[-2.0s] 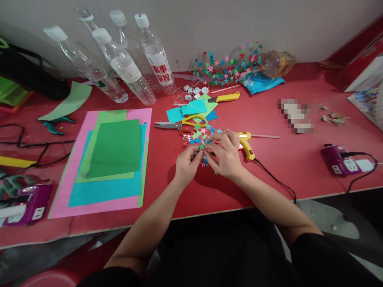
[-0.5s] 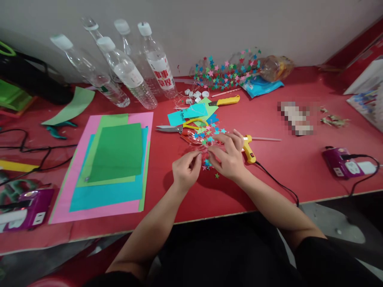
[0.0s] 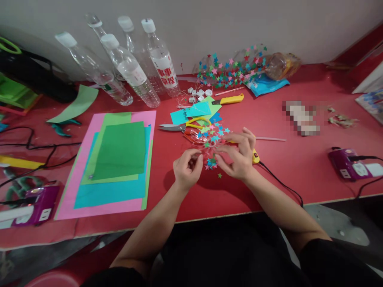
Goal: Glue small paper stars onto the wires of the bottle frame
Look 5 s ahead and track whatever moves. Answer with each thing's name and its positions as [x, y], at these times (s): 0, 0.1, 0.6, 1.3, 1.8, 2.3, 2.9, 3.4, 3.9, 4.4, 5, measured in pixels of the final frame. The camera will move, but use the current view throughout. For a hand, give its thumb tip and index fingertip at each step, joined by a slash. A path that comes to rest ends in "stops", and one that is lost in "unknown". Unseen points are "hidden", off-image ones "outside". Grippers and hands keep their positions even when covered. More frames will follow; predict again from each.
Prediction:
left hand: [201, 156]/[200, 154] [194, 150]/[192, 153] [199, 151]/[194, 143] [213, 146]/[206, 136] [211, 147]/[203, 140] [211, 147]/[202, 141] [212, 147]/[203, 141] [211, 147]/[202, 142] [211, 146]/[199, 140] [209, 149]/[202, 140] [196, 143]/[199, 138]
right hand: [216, 155]/[216, 151] [209, 160]/[210, 154] [235, 132]/[233, 126] [230, 134]/[228, 127] [238, 139]/[236, 131] [224, 147]/[224, 139] [221, 148]/[221, 143] [221, 149]/[220, 146] [220, 154]/[226, 139] [224, 138]/[225, 127] [226, 138]/[223, 131]

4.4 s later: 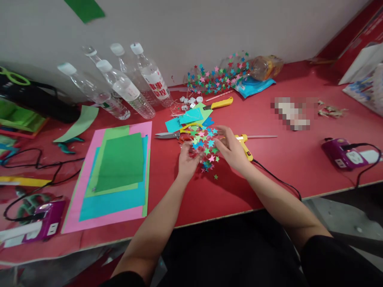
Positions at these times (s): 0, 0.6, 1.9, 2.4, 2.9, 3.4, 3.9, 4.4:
left hand: [203, 152]/[196, 144] [191, 148]/[193, 143] [171, 141]/[168, 146] [207, 182]/[207, 186] [212, 179]/[212, 182] [210, 175]/[211, 177] [209, 175]/[210, 176] [212, 177]/[212, 176]
right hand: [214, 140]/[215, 130] [217, 139]/[214, 133] [220, 157]/[222, 161] [219, 175]/[218, 175] [215, 176]/[214, 173] [214, 175]/[213, 173] [217, 174]/[217, 174] [216, 171]/[215, 174]

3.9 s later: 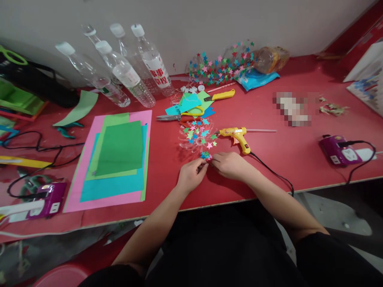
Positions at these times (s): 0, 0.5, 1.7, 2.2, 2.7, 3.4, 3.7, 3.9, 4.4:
yellow hot glue gun: [236, 136] [236, 136] [236, 136] [235, 133] [243, 120] [218, 161] stops
small green paper star: hidden hidden [208, 165] [202, 161] [188, 148] stops
left hand: [206, 165]/[207, 166] [209, 167]/[209, 166] [207, 167]/[206, 169] [201, 162]/[199, 165] [187, 151]/[186, 153] [185, 155]/[188, 158] stops
right hand: [214, 165]/[214, 165] [214, 161]/[212, 164] [220, 147]/[225, 153] [238, 134]/[243, 135] [236, 135]/[235, 128] [214, 169]/[223, 170] stops

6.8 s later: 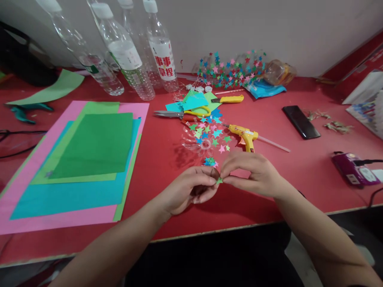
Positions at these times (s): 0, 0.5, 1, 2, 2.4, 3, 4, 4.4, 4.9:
small green paper star: [220, 180] [216, 160] [213, 159] [212, 156] [210, 156] [209, 156] [223, 147] [219, 149] [214, 149]
left hand: [216, 182]/[215, 185] [205, 164]/[209, 152] [205, 164]/[210, 156] [207, 161]/[212, 159] [206, 161]/[210, 158] [205, 161]/[209, 159] [206, 153]/[204, 154] stops
right hand: [224, 180]/[222, 181] [222, 159]/[220, 161] [222, 159]/[218, 163] [217, 158]/[216, 159] [215, 155]/[213, 157] [216, 157]/[211, 158] [227, 151]/[222, 149] [225, 152]/[222, 152] [223, 155]/[217, 155]

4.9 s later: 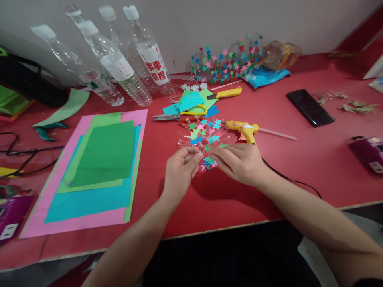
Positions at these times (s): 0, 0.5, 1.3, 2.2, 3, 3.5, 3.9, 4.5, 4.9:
left hand: [202, 153]/[199, 155] [203, 153]/[207, 152] [198, 154]/[199, 148] [185, 143]/[185, 135] [171, 142]/[171, 145] [194, 160]/[193, 174] [194, 159]/[192, 175] [202, 171]/[203, 177] [207, 174]/[203, 184]
right hand: [218, 155]/[212, 155] [210, 154]/[205, 145] [215, 151]/[210, 144] [214, 156]/[205, 148] [240, 136]/[234, 137] [209, 164]/[213, 166] [210, 165]/[213, 169] [208, 171]/[210, 174] [213, 173]/[211, 171]

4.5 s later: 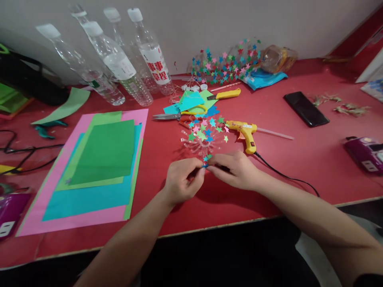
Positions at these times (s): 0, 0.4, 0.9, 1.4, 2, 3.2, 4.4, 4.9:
yellow hot glue gun: [244, 132] [244, 132] [244, 132] [243, 125] [247, 121] [233, 140] [237, 136] [249, 114]
small blue paper star: [205, 166] [206, 166] [203, 164] [193, 139] [191, 133] [186, 133] [191, 136] [200, 144]
left hand: [202, 168]/[203, 173] [207, 170]/[203, 181] [202, 165]/[201, 174] [192, 144]/[190, 157] [190, 139]/[192, 142] [184, 138]/[187, 144] [189, 143]/[193, 145] [197, 146]/[199, 156]
right hand: [209, 168]/[211, 171] [213, 169]/[212, 168] [235, 131]/[239, 139] [246, 127]/[251, 135] [237, 141]/[234, 141] [227, 151]/[230, 153] [230, 146]/[233, 149] [245, 120]/[249, 129]

